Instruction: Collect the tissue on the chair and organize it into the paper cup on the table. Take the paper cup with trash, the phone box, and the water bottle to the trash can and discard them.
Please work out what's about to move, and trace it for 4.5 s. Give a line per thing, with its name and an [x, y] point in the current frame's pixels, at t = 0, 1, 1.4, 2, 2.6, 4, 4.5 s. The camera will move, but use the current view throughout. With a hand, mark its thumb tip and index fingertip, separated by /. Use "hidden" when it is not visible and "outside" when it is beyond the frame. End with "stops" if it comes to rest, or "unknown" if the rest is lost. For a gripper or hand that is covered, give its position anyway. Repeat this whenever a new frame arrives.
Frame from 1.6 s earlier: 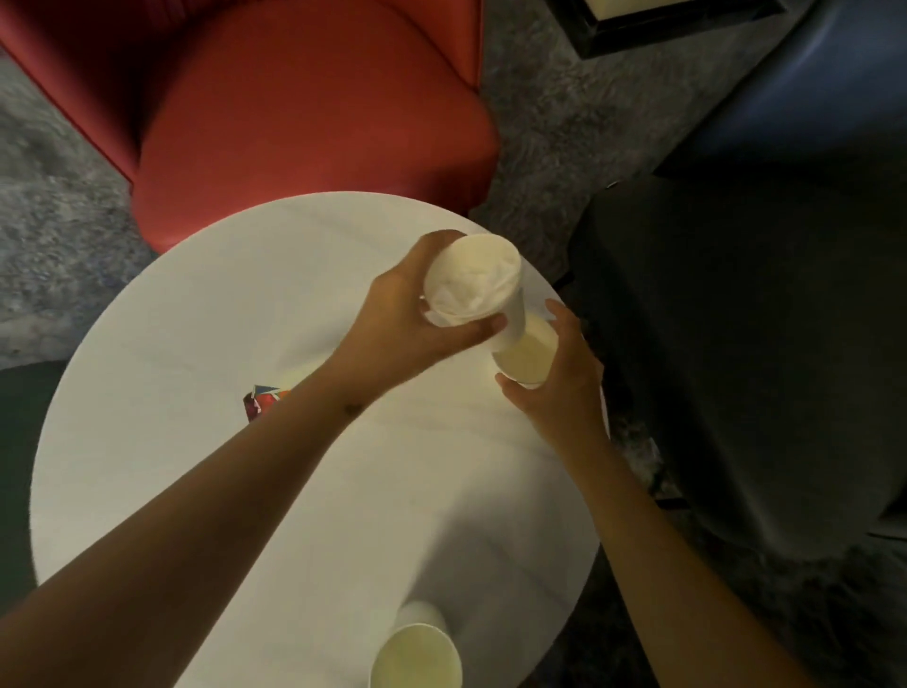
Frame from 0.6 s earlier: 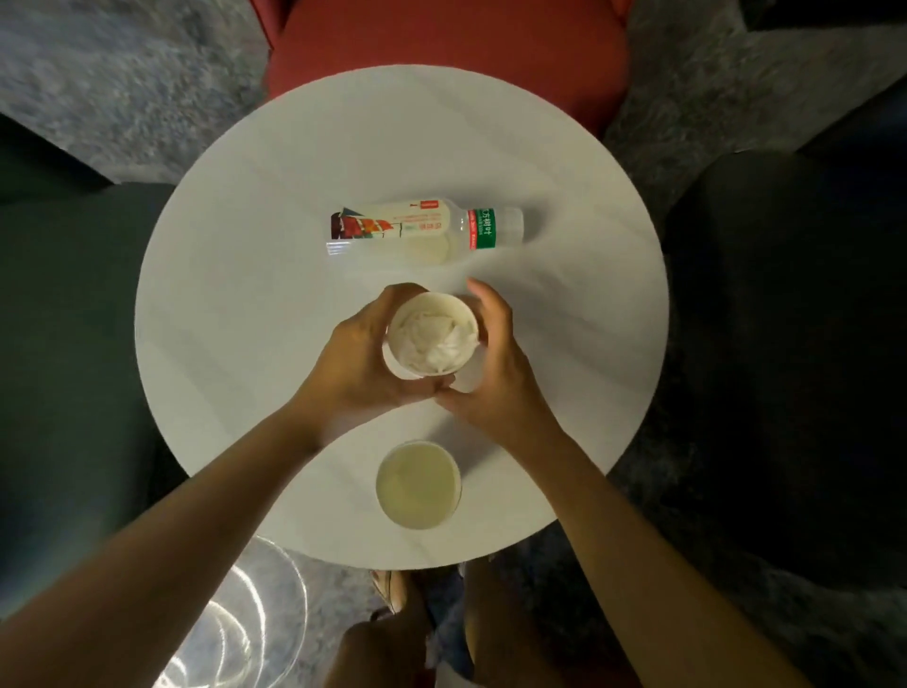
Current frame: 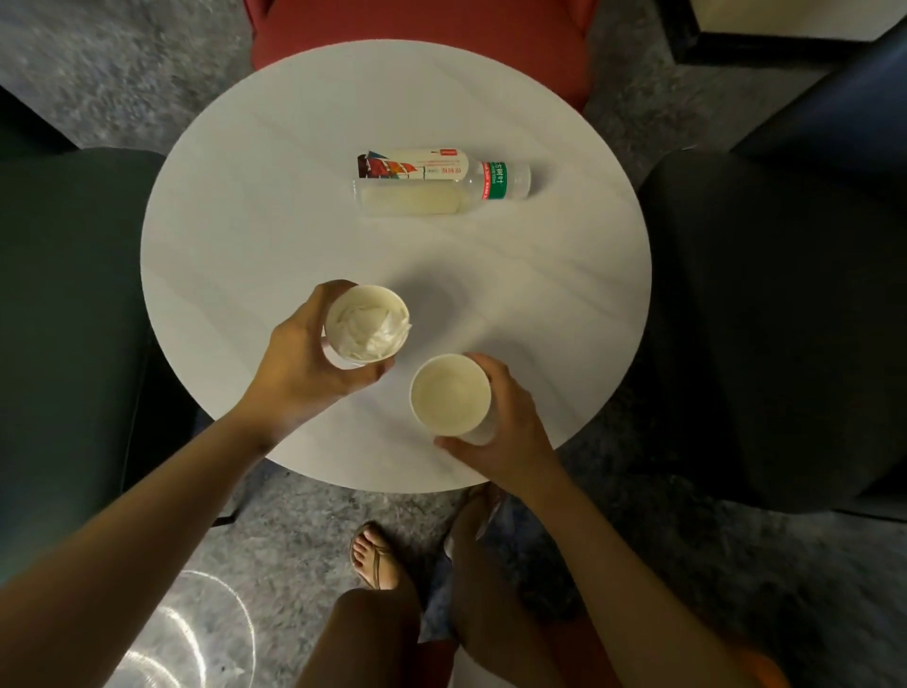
paper cup with tissue: [366, 326] [399, 193] [247, 222] outside outside [222, 246] [284, 281]
white phone box: hidden outside outside outside outside [346, 252] [368, 265]
left hand: [395, 364]/[364, 291] [442, 237]/[392, 142] [304, 253]/[231, 179] outside outside [274, 267]/[189, 205] [327, 302]/[258, 245]
right hand: [429, 443]/[458, 357] [384, 252]/[418, 191] [261, 293]/[274, 215] outside outside [343, 318]/[381, 234] [386, 289]/[423, 229]

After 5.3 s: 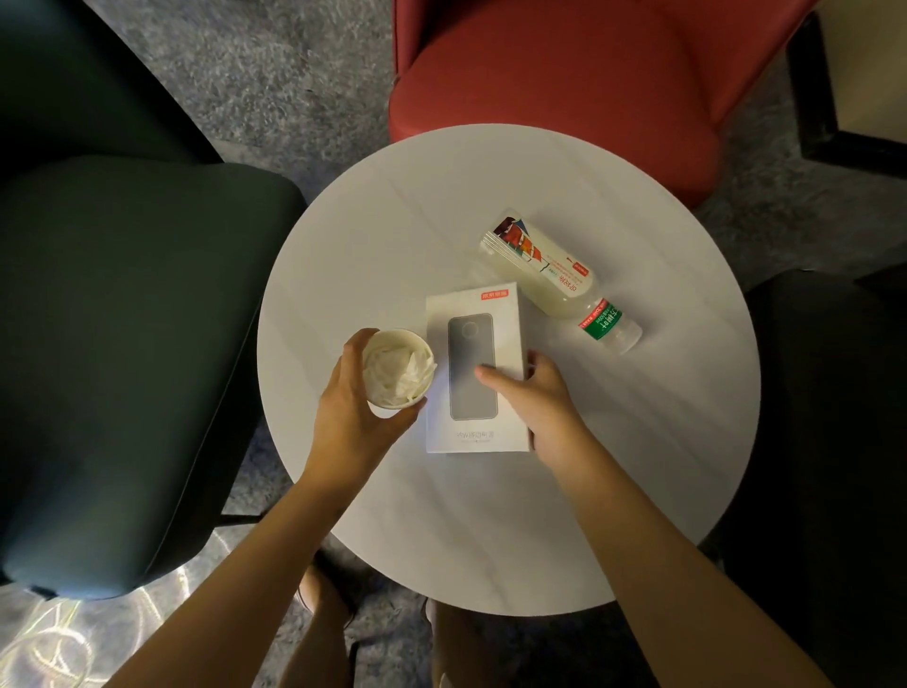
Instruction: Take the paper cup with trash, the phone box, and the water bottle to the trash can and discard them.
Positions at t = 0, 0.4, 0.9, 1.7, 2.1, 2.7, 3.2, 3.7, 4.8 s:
paper cup with tissue: [397, 372] [424, 365] [450, 361] [389, 343] [308, 344] [298, 333] [182, 274] outside [901, 223]
white phone box: [476, 369] [517, 333] [528, 355] [528, 355] [528, 355] [528, 355] [473, 368] [342, 302] [830, 370]
plastic water bottle: [557, 279] [557, 279] [557, 279] [497, 193] [371, 256] [369, 253] [369, 253] hidden hidden
left hand: [432, 394]/[380, 329] [455, 396]/[409, 325] [482, 392]/[438, 321] [428, 371]/[365, 292] [353, 370]/[288, 302] [339, 373]/[278, 288] [241, 335]/[154, 217] [107, 288]/outside outside
right hand: [472, 370]/[504, 357] [516, 351]/[548, 318] [600, 310]/[630, 286] [526, 196]/[555, 139] [384, 237]/[388, 160] [473, 336]/[535, 248] [466, 388]/[514, 359] [335, 312]/[346, 265] [889, 384]/outside

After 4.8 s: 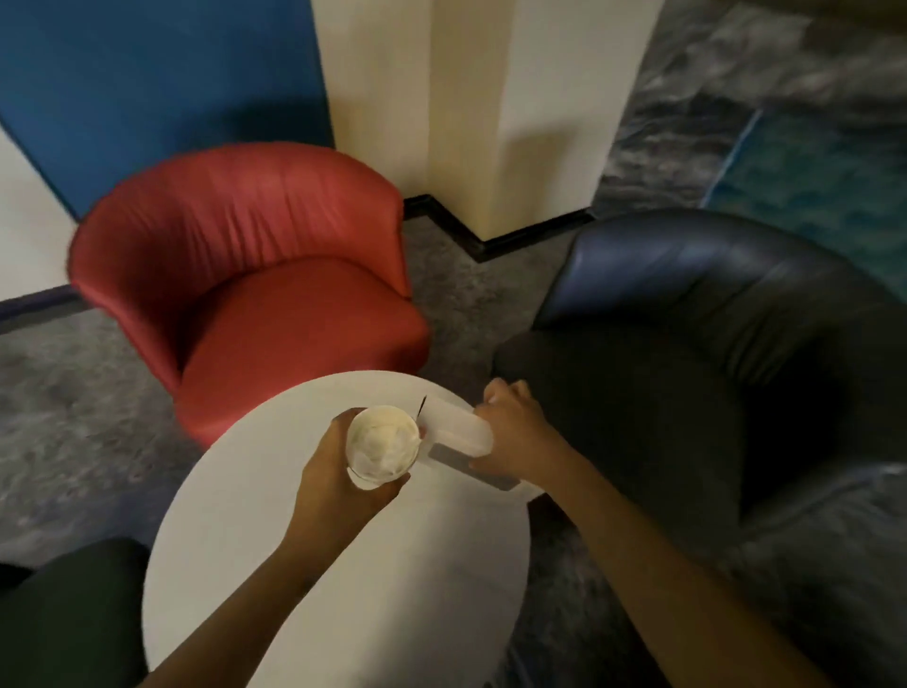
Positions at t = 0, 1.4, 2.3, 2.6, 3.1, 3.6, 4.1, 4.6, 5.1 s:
paper cup with tissue: [383, 445] outside outside outside outside outside outside outside outside
white phone box: [472, 445] outside outside outside outside outside outside outside outside
left hand: [414, 471]/[376, 415] outside outside outside outside outside outside outside outside
right hand: [462, 457]/[475, 418] outside outside outside outside outside outside outside outside

